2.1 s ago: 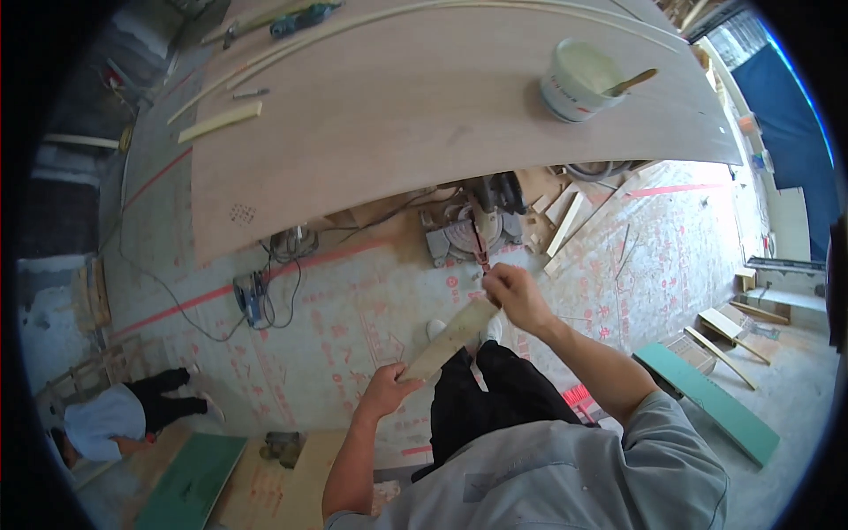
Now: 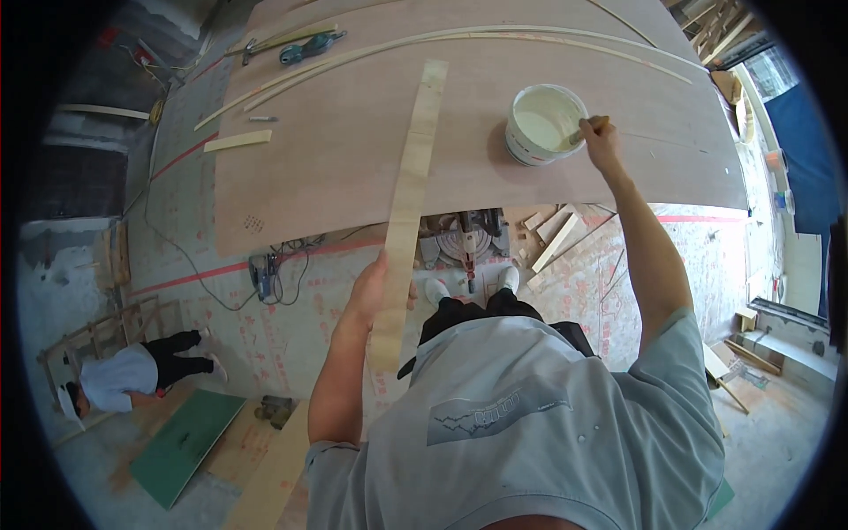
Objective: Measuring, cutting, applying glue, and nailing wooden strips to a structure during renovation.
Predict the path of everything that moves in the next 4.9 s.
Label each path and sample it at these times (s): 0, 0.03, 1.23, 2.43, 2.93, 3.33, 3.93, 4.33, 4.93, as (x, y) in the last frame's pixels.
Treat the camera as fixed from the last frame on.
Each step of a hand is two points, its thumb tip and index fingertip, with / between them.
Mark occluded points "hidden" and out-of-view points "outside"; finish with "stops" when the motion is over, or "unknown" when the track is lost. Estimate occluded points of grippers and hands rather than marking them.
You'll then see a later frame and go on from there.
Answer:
flat plywood strip: (409, 201) (408, 201) (465, 173) (481, 198) (483, 201) (484, 198) (475, 199) (483, 197) (485, 194)
glue brush with wooden handle: (583, 131) (577, 130) (567, 147) (559, 143) (571, 123) stops
left hand: (381, 248)/(412, 263) (380, 253)/(411, 266) (433, 249)/(476, 248) (438, 261)/(471, 265) (461, 243)/(477, 237) (500, 143)/(496, 145) (445, 134)/(439, 135) (501, 129)/(493, 129) (430, 214)/(449, 239)
right hand: (578, 122)/(586, 118) (573, 119)/(580, 116) (585, 153)/(580, 150) (566, 138)/(558, 144) (583, 124)/(578, 125) stops

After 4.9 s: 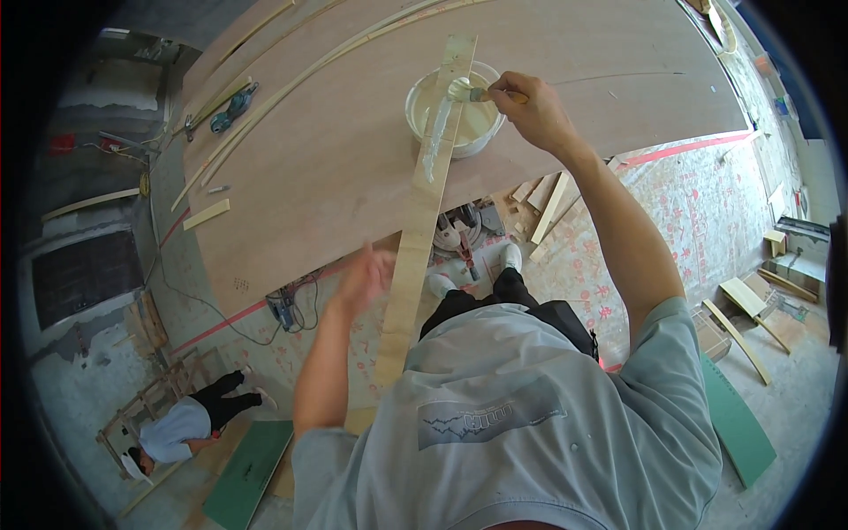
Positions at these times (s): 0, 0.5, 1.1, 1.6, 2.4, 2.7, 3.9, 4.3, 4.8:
flat plywood strip: (424, 201) (424, 216) (418, 217) (417, 225) (418, 227) (416, 229) (370, 230) (389, 225) (402, 233)
glue brush with wooden handle: (488, 95) (481, 74) (503, 72) (477, 46) (506, 104) (476, 114) (490, 96) (503, 120) (524, 95)
left hand: (371, 240)/(398, 259) (403, 309)/(415, 303) (399, 307)/(410, 302) (397, 321)/(409, 316) (398, 321)/(410, 314) (391, 314)/(410, 314) (351, 329)/(388, 325) (354, 315)/(392, 310) (361, 316)/(398, 311)
right hand: (498, 91)/(497, 91) (490, 73)/(486, 73) (508, 56)/(511, 71) (483, 48)/(482, 54) (512, 97)/(512, 109) (487, 106)/(485, 111) (521, 71)/(512, 88) (532, 125)/(524, 123) (562, 100)/(549, 110)

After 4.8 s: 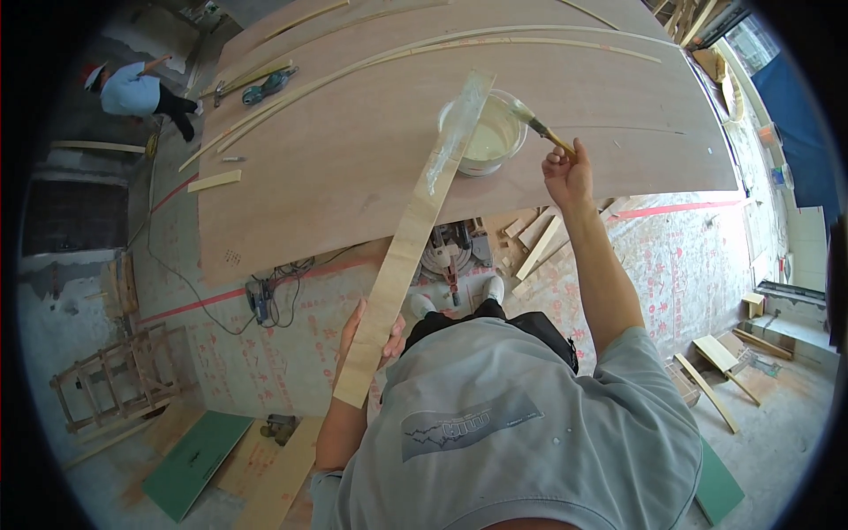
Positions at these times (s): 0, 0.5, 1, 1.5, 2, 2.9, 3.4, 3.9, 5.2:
glue brush with wooden handle: (543, 130) (493, 152) (464, 176) (459, 190) (473, 220) (493, 125) (479, 189) (476, 140) (502, 81)
left hand: (359, 300)/(397, 300) (378, 285)/(413, 288) (381, 286)/(416, 288) (380, 289)/(415, 292) (379, 290)/(413, 292) (380, 290)/(413, 295) (372, 296)/(406, 306) (370, 297)/(403, 301) (362, 308)/(396, 316)
right hand: (575, 139)/(562, 146) (506, 157)/(497, 161) (481, 176)/(475, 179) (475, 185)/(470, 191) (489, 217)/(485, 214) (506, 123)/(502, 126) (488, 173)/(483, 176) (495, 126)/(491, 127) (511, 77)/(506, 80)

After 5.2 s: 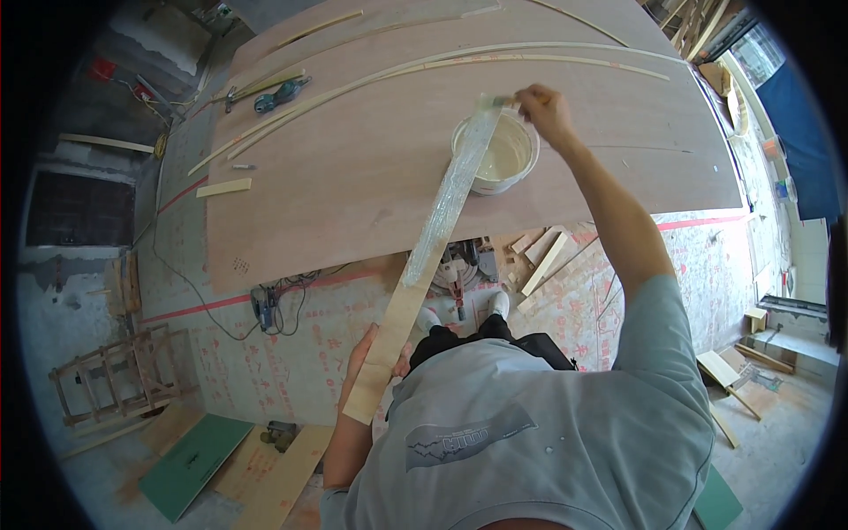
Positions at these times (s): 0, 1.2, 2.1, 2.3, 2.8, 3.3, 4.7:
flat plywood strip: (427, 250) (420, 250) (424, 248) (420, 248) (423, 246) (432, 243) (436, 212)
glue brush with wooden handle: (510, 101) (521, 83) (554, 140) (539, 189) (501, 198) (517, 262) (517, 144)
left hand: (369, 324)/(403, 333) (365, 326)/(395, 331) (362, 327)/(389, 330) (362, 331)/(385, 333) (369, 325)/(389, 326) (382, 305)/(408, 307) (388, 275)/(421, 274)
right hand: (519, 96)/(514, 100) (528, 90)/(521, 94) (568, 120)/(558, 131) (525, 136)/(521, 128) (483, 164)/(479, 129) (500, 238)/(468, 198) (521, 136)/(527, 146)

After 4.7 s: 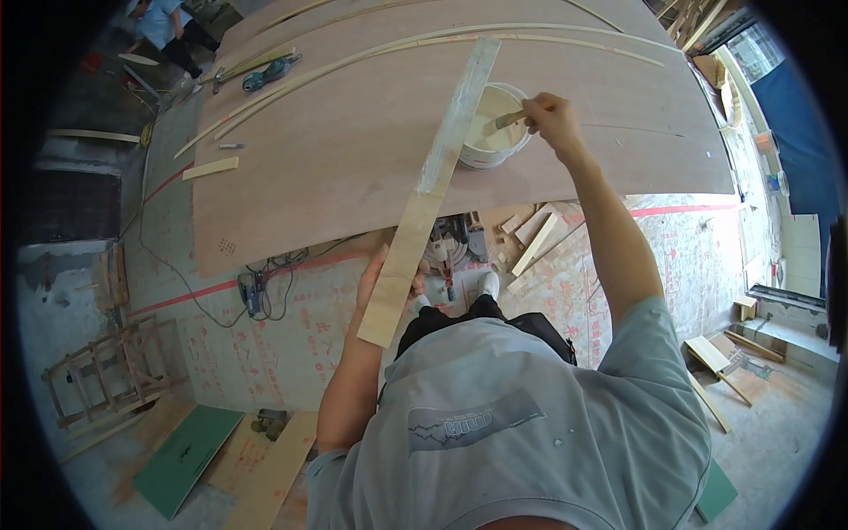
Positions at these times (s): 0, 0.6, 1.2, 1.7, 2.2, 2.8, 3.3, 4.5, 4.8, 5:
flat plywood strip: (432, 180) (437, 171) (446, 162) stops
glue brush with wooden handle: (515, 117) (525, 141) (515, 164) (492, 142) (473, 142) (484, 133) (493, 130) (461, 211) (478, 134) (452, 265)
left hand: (382, 245)/(416, 244) (381, 258)/(414, 257) (397, 257)/(433, 256) (399, 256)/(433, 258) (400, 257)/(431, 257) stops
right hand: (520, 108)/(525, 119) (552, 152)/(548, 148) (540, 158)/(537, 162) (503, 151)/(500, 148) (488, 143)/(484, 142) (494, 138)/(490, 138) (506, 131)/(502, 132) (475, 197)/(471, 198) (488, 148)/(483, 146) (469, 261)/(460, 256)

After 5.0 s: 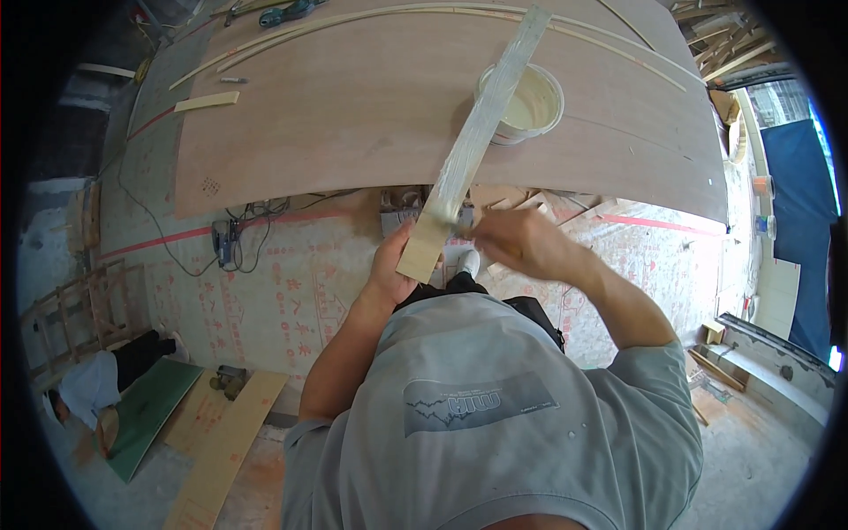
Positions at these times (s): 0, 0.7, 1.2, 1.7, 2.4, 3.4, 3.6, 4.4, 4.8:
flat plywood strip: (476, 134) (476, 129) (477, 116) (489, 104) (488, 101) (485, 105) stops
glue brush with wooden handle: (470, 233) (533, 163) (512, 104) (555, 121) (552, 120) (485, 193) (478, 198) (489, 203) (495, 191)
left hand: (407, 221)/(433, 224) (408, 217)/(436, 219) (416, 202)/(449, 202) (427, 184)/(460, 187) (425, 181)/(456, 187) (430, 182)/(461, 183) stops
right hand: (489, 232)/(480, 225) (555, 163)/(549, 158) (516, 96)/(519, 95) (583, 130)/(572, 134) (579, 137)/(565, 131) (502, 201)/(497, 195) (497, 200)/(494, 197) (513, 224)/(508, 213) (517, 219)/(509, 206)

